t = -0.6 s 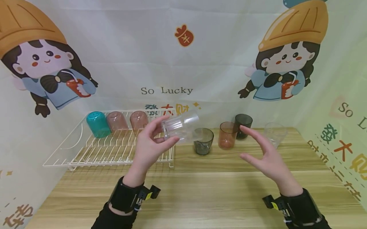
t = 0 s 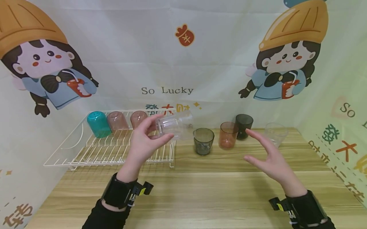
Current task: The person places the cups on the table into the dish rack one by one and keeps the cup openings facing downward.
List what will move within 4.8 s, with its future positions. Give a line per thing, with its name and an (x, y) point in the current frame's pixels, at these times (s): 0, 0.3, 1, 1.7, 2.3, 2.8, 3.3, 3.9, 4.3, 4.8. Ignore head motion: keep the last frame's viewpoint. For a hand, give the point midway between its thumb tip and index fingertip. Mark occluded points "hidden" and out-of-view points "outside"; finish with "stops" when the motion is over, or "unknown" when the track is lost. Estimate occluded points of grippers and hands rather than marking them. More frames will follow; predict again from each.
clear faceted glass: (175, 125) (171, 122) (166, 116) (162, 114) (163, 114) (162, 116) (163, 117) (165, 118) stops
left hand: (165, 125) (162, 121) (161, 111) (156, 107) (158, 109) (160, 112) (161, 115) (164, 116) (165, 119) (166, 119)
right hand: (236, 142) (238, 143) (247, 145) (250, 147) (251, 147) (250, 148) (249, 149) (251, 150) (252, 150) (254, 145)

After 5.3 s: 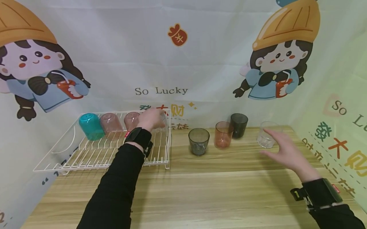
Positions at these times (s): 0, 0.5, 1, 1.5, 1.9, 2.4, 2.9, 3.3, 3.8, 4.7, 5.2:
left hand: (162, 118) (162, 117) (161, 117) (161, 115) (161, 114) (158, 113) (160, 115) (160, 118) (161, 128) (167, 143) unknown
right hand: (252, 139) (253, 133) (254, 133) (254, 133) (255, 132) (256, 133) (256, 132) (256, 132) (255, 133) (254, 135) (257, 135)

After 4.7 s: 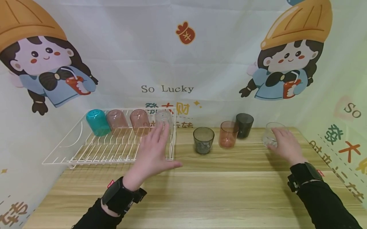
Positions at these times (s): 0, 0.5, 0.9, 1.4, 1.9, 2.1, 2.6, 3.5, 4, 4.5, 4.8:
clear faceted glass: (274, 135) (274, 136) (276, 137) (276, 138) (274, 136) (273, 133) (265, 126) (247, 120) (235, 119) (226, 124) (220, 128)
right hand: (260, 135) (263, 136) (265, 138) (267, 138) (266, 137) (265, 135) (259, 131) (245, 129) (236, 129) (228, 131) (222, 135)

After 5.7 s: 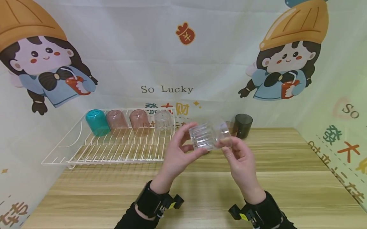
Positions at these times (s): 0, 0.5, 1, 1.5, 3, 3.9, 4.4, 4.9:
clear faceted glass: (209, 135) (209, 134) (209, 135) (206, 135) (188, 140) (168, 136) (153, 135) (139, 135)
left hand: (196, 135) (196, 135) (196, 135) (192, 134) (176, 137) (158, 134) (147, 131) (135, 130)
right hand: (214, 142) (214, 143) (215, 141) (219, 140) (222, 144) (228, 145) (230, 145) (233, 145)

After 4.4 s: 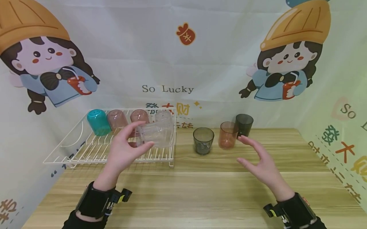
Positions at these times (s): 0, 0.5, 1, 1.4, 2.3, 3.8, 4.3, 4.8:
clear faceted glass: (154, 135) (140, 135) (126, 136) (115, 137) (96, 136) (86, 141) stops
left hand: (148, 131) (135, 130) (122, 130) (113, 131) (95, 129) (90, 133) stops
right hand: (231, 146) (233, 146) (236, 146) (239, 146) (241, 146) (240, 134) stops

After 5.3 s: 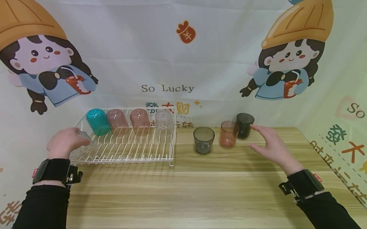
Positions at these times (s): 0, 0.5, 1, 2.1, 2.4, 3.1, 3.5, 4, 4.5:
left hand: (86, 136) (87, 134) (87, 127) (100, 127) (103, 128) (114, 133) (122, 136) (132, 139) (138, 141)
right hand: (241, 134) (240, 131) (241, 129) (234, 129) (230, 129) (223, 130) (220, 131) (219, 134) (225, 136)

